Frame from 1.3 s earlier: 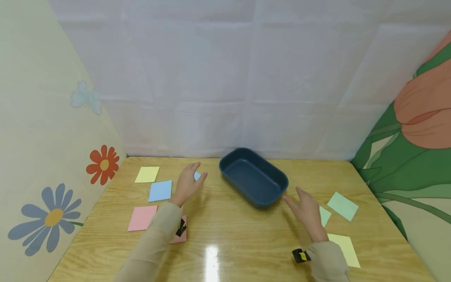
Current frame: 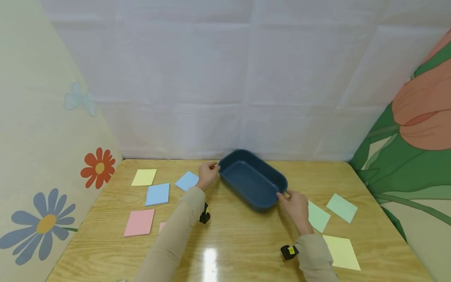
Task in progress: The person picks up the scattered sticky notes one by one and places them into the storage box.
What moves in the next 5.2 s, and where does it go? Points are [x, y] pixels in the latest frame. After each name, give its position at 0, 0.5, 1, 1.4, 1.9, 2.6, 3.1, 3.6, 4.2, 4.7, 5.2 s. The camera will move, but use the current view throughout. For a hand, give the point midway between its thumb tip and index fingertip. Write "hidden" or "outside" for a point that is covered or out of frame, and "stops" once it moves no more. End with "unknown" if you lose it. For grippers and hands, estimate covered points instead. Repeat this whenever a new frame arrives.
dark blue storage box: [252, 180] [252, 181] [249, 182] [248, 182] [248, 183] [247, 183] [246, 185] [246, 186] [245, 187] [245, 188] [244, 191]
left hand: [221, 164] [219, 166] [218, 168] [215, 172] [215, 173] [214, 177] [213, 180] [213, 183] [212, 185] [211, 190] [210, 194]

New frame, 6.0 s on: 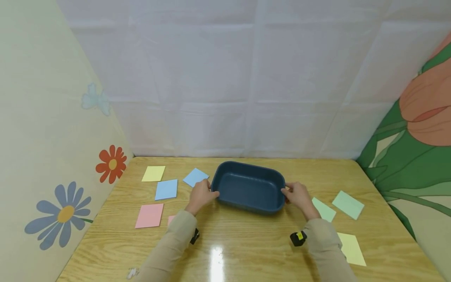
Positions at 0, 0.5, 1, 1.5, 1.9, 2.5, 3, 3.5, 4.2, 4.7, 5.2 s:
left hand: [214, 193] [215, 196] [214, 195] [211, 198] [211, 200] [211, 204] [212, 207] [213, 195] [217, 195] stops
right hand: [287, 189] [287, 189] [287, 190] [287, 190] [287, 191] [288, 190] [288, 191] [298, 194] [316, 198] [327, 199] [339, 200]

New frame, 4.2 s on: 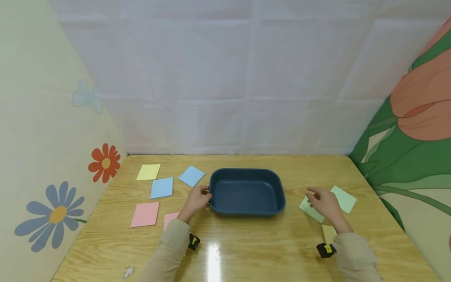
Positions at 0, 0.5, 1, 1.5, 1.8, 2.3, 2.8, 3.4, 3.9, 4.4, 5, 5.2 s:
right hand: [311, 193] [322, 194] [333, 195] [339, 193] [345, 191] [351, 191] [358, 193] [364, 195] [364, 200] [360, 204] [358, 201] [356, 200]

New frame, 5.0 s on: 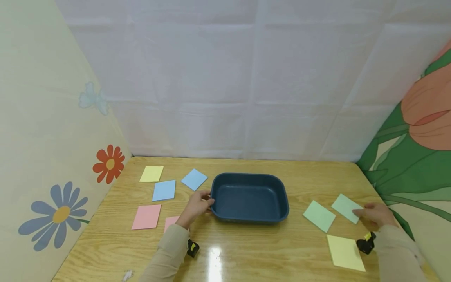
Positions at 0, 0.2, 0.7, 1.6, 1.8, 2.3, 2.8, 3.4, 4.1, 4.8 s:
light green sticky note pad: [347, 208] [347, 208] [347, 208] [347, 208] [347, 208] [348, 208] [349, 207] [351, 207] [352, 205] [356, 200]
right hand: [365, 211] [364, 209] [361, 211] [363, 215] [362, 215] [364, 210] [369, 210] [366, 209] [369, 205] [375, 202]

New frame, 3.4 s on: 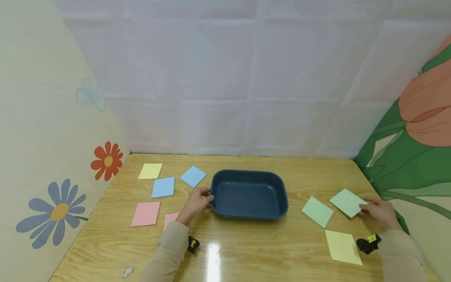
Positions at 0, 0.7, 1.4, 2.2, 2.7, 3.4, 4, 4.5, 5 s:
light green sticky note pad: [349, 203] [350, 201] [354, 196] [357, 189] [351, 185] [339, 182] [328, 180] [321, 179] [315, 178]
right hand: [363, 205] [366, 201] [373, 198] [377, 191] [372, 187] [357, 183] [344, 180] [337, 179] [331, 178]

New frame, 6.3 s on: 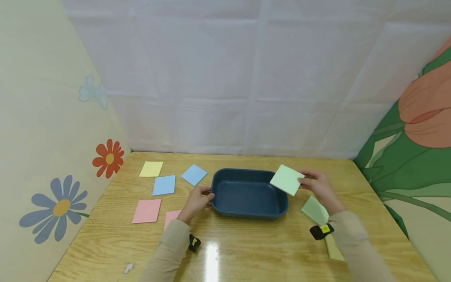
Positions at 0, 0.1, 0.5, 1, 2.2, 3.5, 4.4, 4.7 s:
light green sticky note pad: [287, 180] [285, 180] [279, 182] [274, 182] [260, 181] [246, 185] [236, 194] [235, 194]

